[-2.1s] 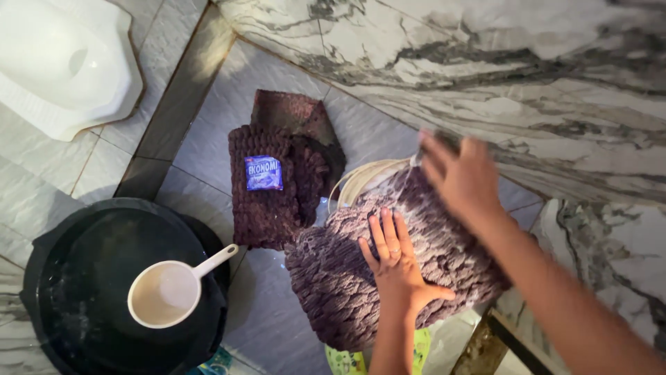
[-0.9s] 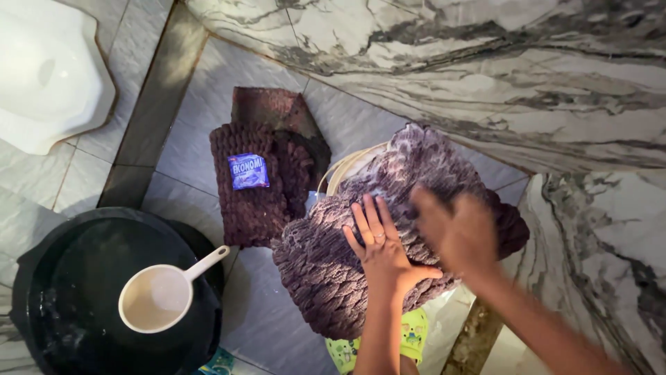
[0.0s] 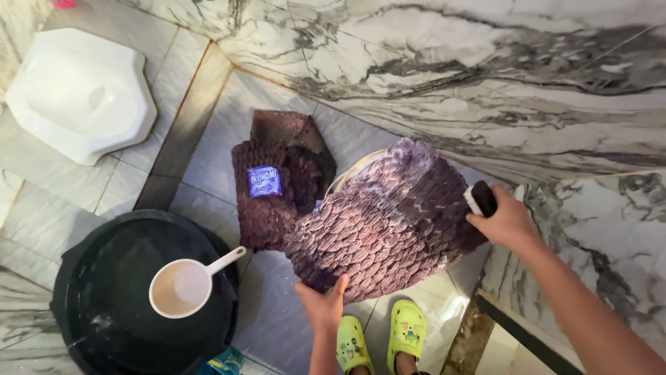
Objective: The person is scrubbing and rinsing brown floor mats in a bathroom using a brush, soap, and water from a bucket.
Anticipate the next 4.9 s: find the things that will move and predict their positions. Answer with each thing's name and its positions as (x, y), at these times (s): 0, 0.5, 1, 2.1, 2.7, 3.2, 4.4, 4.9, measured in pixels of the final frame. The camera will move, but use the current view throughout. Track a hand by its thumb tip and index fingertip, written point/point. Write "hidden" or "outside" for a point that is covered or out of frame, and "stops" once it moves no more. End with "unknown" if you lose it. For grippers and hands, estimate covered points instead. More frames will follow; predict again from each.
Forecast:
brown chunky woven floor mat: (385, 224) (401, 196) (400, 201) (401, 200) (398, 202) (395, 197) (403, 194) (400, 192)
black scrub brush with white bristles: (480, 199) (516, 165) (454, 178) (393, 240) (412, 141) (397, 156) (370, 159) (353, 165)
left hand: (345, 276)/(306, 276) (337, 215)/(292, 196) (408, 252)/(328, 229) (391, 251)/(326, 237) (407, 251)/(330, 235) (405, 248)/(329, 230) (381, 250)/(336, 239) (383, 251)/(333, 245)
right hand: (469, 218)/(488, 192) (496, 181)/(524, 155) (438, 184)/(467, 156) (380, 259)/(374, 234) (390, 140)/(406, 154) (373, 159)/(384, 138) (354, 166)/(350, 144) (338, 172)/(335, 151)

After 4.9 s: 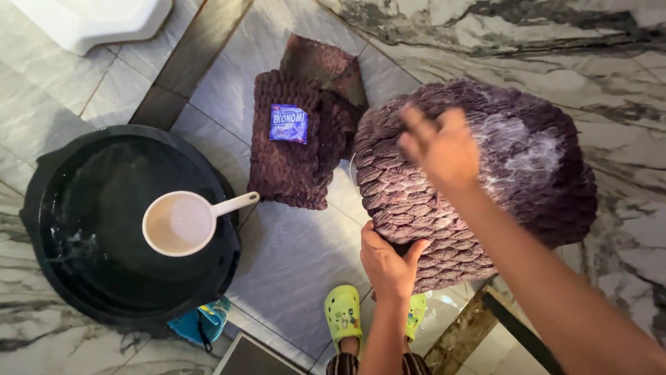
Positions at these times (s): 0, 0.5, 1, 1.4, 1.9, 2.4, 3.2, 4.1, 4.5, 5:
brown chunky woven floor mat: (470, 179) (469, 174) (468, 175) (464, 170) (476, 180) (472, 180) (474, 187) (457, 181) (459, 186) (453, 186)
black scrub brush with white bristles: (425, 133) (380, 173) (379, 157) (371, 150) (367, 174) (377, 205) (457, 184) (559, 168) (544, 169) (565, 158)
left hand: (429, 242)/(370, 223) (427, 240)/(378, 214) (405, 220)/(377, 175) (398, 221)/(369, 174) (339, 182)/(378, 191) (306, 183)/(373, 159) (337, 184)/(373, 170) (422, 204)/(430, 170) (420, 201)/(423, 168) (389, 189)/(347, 176)
right hand: (403, 138)/(407, 109) (366, 184)/(357, 166) (362, 174)/(375, 156) (359, 165)/(357, 143) (359, 180)/(351, 163) (374, 220)/(353, 192) (434, 185)/(452, 174) (535, 173)/(552, 156) (546, 151)/(544, 172) (540, 171)/(571, 160)

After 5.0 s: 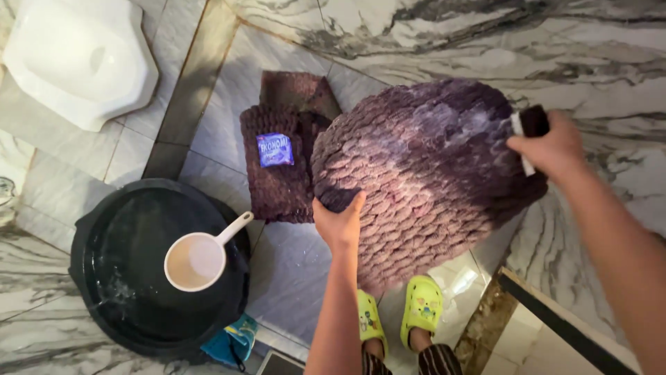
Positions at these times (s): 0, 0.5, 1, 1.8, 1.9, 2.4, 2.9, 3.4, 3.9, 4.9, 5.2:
brown chunky woven floor mat: (425, 177) (407, 187) (388, 207) (398, 191) (395, 192) (398, 191) (399, 193) (402, 201) (399, 188) (397, 193) (399, 196)
black scrub brush with white bristles: (530, 127) (518, 127) (424, 142) (447, 91) (435, 88) (386, 163) (387, 168) (444, 156) (447, 114) (443, 133) (450, 126)
left hand: (362, 193)/(325, 188) (358, 243)/(317, 245) (343, 274)/(309, 285) (443, 219)/(345, 189) (443, 216)/(346, 192) (433, 224)/(355, 192) (432, 227)/(353, 195) (434, 231)/(353, 201) (434, 219)/(351, 191) (431, 223)/(348, 194) (434, 226)/(351, 196)
right hand: (508, 145)/(537, 127) (498, 146)/(519, 121) (425, 164)/(430, 135) (433, 96)/(437, 72) (416, 103)/(414, 76) (360, 165)/(397, 168) (366, 166)/(383, 171) (422, 154)/(430, 173) (428, 137)/(424, 114) (424, 146)/(422, 122) (428, 135)/(426, 109)

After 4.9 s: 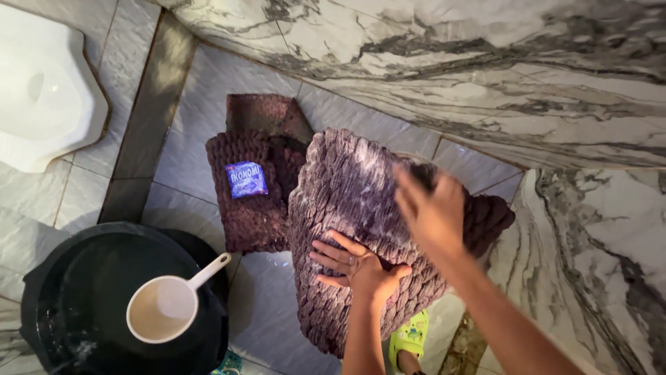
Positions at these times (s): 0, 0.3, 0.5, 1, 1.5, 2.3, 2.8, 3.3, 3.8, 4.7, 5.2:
black scrub brush with white bristles: (421, 177) (427, 168) (424, 182) (415, 229) (420, 158) (407, 160) (441, 183) (434, 222) (416, 242) (395, 278) (518, 210)
left hand: (414, 265)/(325, 238) (417, 269)/(328, 242) (414, 268)/(326, 241) (415, 267)/(327, 241) (415, 269)/(328, 242) (417, 261)/(325, 237) (416, 261)/(327, 238) (413, 262)/(325, 236) (412, 259)/(325, 237) (380, 288)/(332, 229) (406, 281)/(361, 216)
right hand: (402, 190)/(399, 166) (405, 176)/(402, 150) (403, 201)/(397, 171) (403, 239)/(395, 212) (400, 172)/(394, 145) (387, 172)/(381, 146) (420, 191)/(420, 161) (408, 234)/(414, 207) (402, 254)/(394, 231) (387, 280)/(380, 259) (501, 203)/(506, 198)

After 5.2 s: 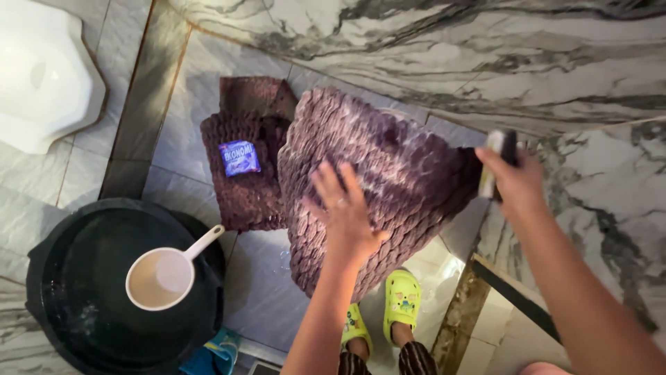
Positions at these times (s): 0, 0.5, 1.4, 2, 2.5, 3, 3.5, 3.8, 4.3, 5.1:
brown chunky woven floor mat: (369, 185) (357, 183) (412, 201) (383, 219) (375, 145) (378, 159) (371, 170) (365, 161) (376, 183) (376, 183)
black scrub brush with white bristles: (499, 158) (523, 209) (481, 236) (534, 213) (497, 126) (475, 138) (476, 161) (452, 165) (381, 166) hidden
left hand: (389, 231)/(340, 166) (460, 189)/(467, 143) (414, 247)/(394, 225) (335, 283)/(299, 284) (305, 193)/(279, 183) (326, 203)/(278, 195) (323, 220)/(291, 224) (319, 225)/(286, 219) (363, 217)/(322, 188) (211, 301)/(182, 298)
right hand: (481, 152)/(489, 149) (515, 194)/(514, 192) (470, 215)/(461, 213) (500, 213)/(502, 194) (472, 133)/(489, 99) (458, 149)/(476, 119) (461, 169)/(468, 146) (443, 176)/(454, 142) (376, 183)/(395, 138) (225, 243)/(219, 232)

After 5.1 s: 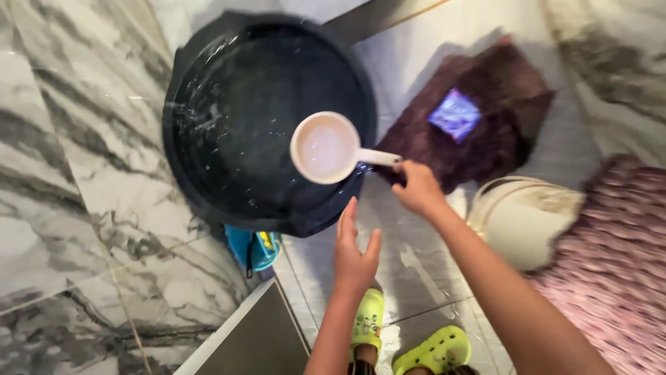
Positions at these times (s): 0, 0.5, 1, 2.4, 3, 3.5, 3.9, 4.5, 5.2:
cream plastic water dipper: (326, 148) (329, 135) (322, 136) outside outside outside outside (388, 197) (345, 218)
left hand: (377, 233)/(353, 200) (331, 212)/(315, 191) (325, 200)/(310, 181) outside outside outside/(663, 267) (601, 253)/(576, 236) (385, 245)/(390, 247) (379, 211)/(386, 208)
right hand: (396, 185)/(399, 169) (368, 164)/(380, 152) (358, 164)/(363, 164) outside outside outside outside (424, 221)/(430, 222) (399, 198)/(405, 198)

